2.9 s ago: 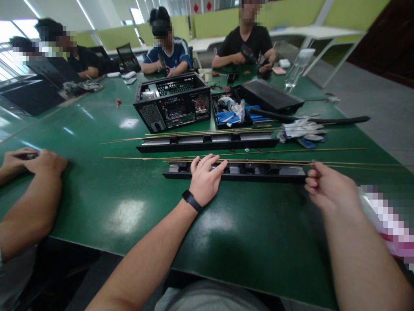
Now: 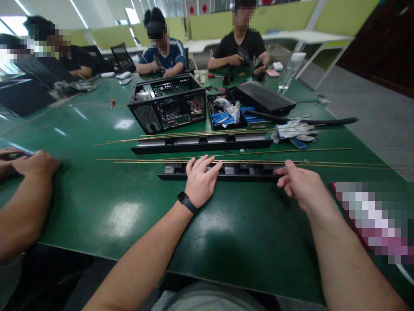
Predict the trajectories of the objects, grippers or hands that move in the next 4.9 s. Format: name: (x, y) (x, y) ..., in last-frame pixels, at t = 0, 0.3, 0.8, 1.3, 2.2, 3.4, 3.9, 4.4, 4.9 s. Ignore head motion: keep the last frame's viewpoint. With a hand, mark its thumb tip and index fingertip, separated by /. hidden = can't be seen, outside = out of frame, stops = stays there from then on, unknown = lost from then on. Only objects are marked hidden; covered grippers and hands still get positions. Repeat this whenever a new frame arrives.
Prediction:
left hand: (213, 171)/(222, 163) (214, 172)/(223, 165) (217, 174)/(226, 167) stops

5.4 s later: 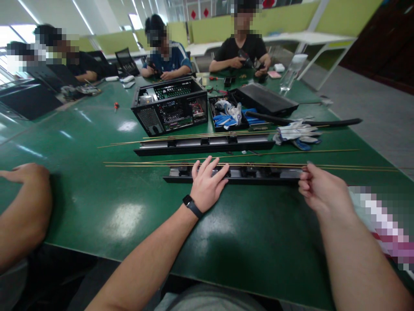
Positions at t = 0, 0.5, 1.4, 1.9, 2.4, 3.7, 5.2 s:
long thin brass rod: (246, 167) (244, 167) (232, 166) (229, 166) (219, 165) (206, 167) (204, 166)
right hand: (302, 165)/(306, 168) (289, 161)/(296, 168) (281, 168)/(288, 171) (284, 168)/(289, 170) (282, 167)/(289, 169) (280, 161)/(290, 169) (288, 162)/(294, 167)

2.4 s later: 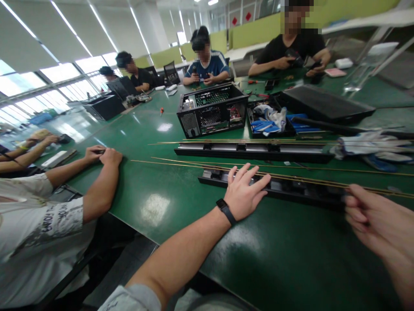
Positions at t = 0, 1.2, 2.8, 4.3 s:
long thin brass rod: (256, 174) (241, 174) stops
right hand: (344, 189)/(358, 193) (342, 181)/(359, 193) (355, 184)/(366, 192) (355, 178)/(365, 193)

